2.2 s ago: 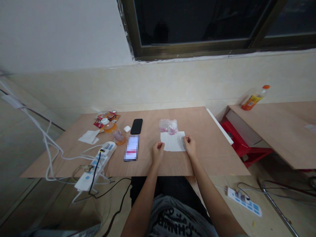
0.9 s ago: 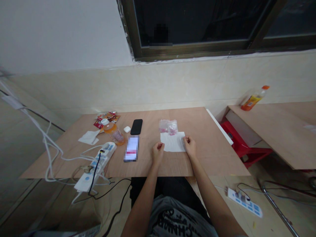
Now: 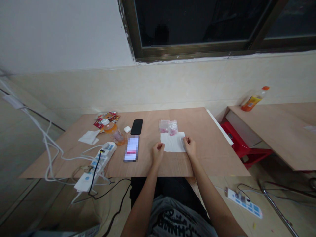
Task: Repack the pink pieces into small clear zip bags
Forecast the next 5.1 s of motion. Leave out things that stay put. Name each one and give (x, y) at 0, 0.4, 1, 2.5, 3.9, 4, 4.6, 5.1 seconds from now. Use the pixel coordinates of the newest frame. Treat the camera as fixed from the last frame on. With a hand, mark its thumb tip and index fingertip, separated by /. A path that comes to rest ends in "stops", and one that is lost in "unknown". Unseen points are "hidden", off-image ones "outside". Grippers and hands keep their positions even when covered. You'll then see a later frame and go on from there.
small clear zip bag: (172, 128) (172, 128) (172, 128) (172, 128) (173, 127) (173, 128) (168, 133) (168, 138)
left hand: (164, 145)/(164, 146) (164, 145)/(164, 146) (164, 145)/(164, 146) (164, 145)/(164, 146) (173, 125)/(173, 124) (172, 125)/(173, 126) (165, 133)/(165, 133) (169, 140)/(166, 139)
right hand: (185, 138)/(184, 140) (185, 139)/(184, 140) (185, 138)/(184, 140) (185, 138)/(184, 140) (184, 138)/(183, 140) (184, 138)/(183, 141) (184, 138)/(183, 140) (171, 139)/(170, 142)

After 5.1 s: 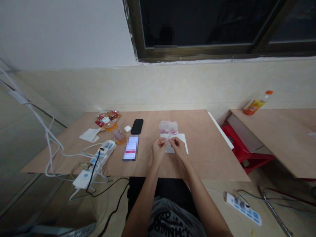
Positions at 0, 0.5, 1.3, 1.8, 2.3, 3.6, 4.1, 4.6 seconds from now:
small clear zip bag: (168, 139) (169, 140) (169, 144) (169, 145) (170, 143) (169, 145) stops
left hand: (168, 141)/(166, 140) (169, 144)/(167, 142) (170, 144)/(170, 143) (169, 143)/(170, 144) (167, 144)/(168, 147) (161, 145)/(164, 144) (163, 145)/(165, 145) (162, 143)/(164, 143)
right hand: (170, 140)/(170, 143) (171, 141)/(171, 144) (171, 140)/(170, 143) (170, 142)/(169, 144) (174, 140)/(173, 143) (173, 141)/(172, 143) (180, 140)/(176, 142) (175, 142)/(175, 145)

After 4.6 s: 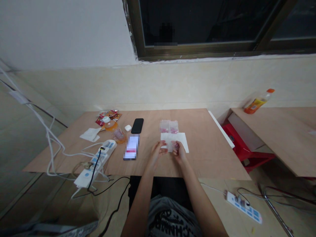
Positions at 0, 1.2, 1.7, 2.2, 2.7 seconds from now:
small clear zip bag: (169, 145) (156, 140) (152, 144) hidden hidden
left hand: (162, 142)/(165, 142) (157, 143)/(154, 143) (153, 149)/(144, 143) (161, 142)/(161, 137) (166, 141)/(160, 134)

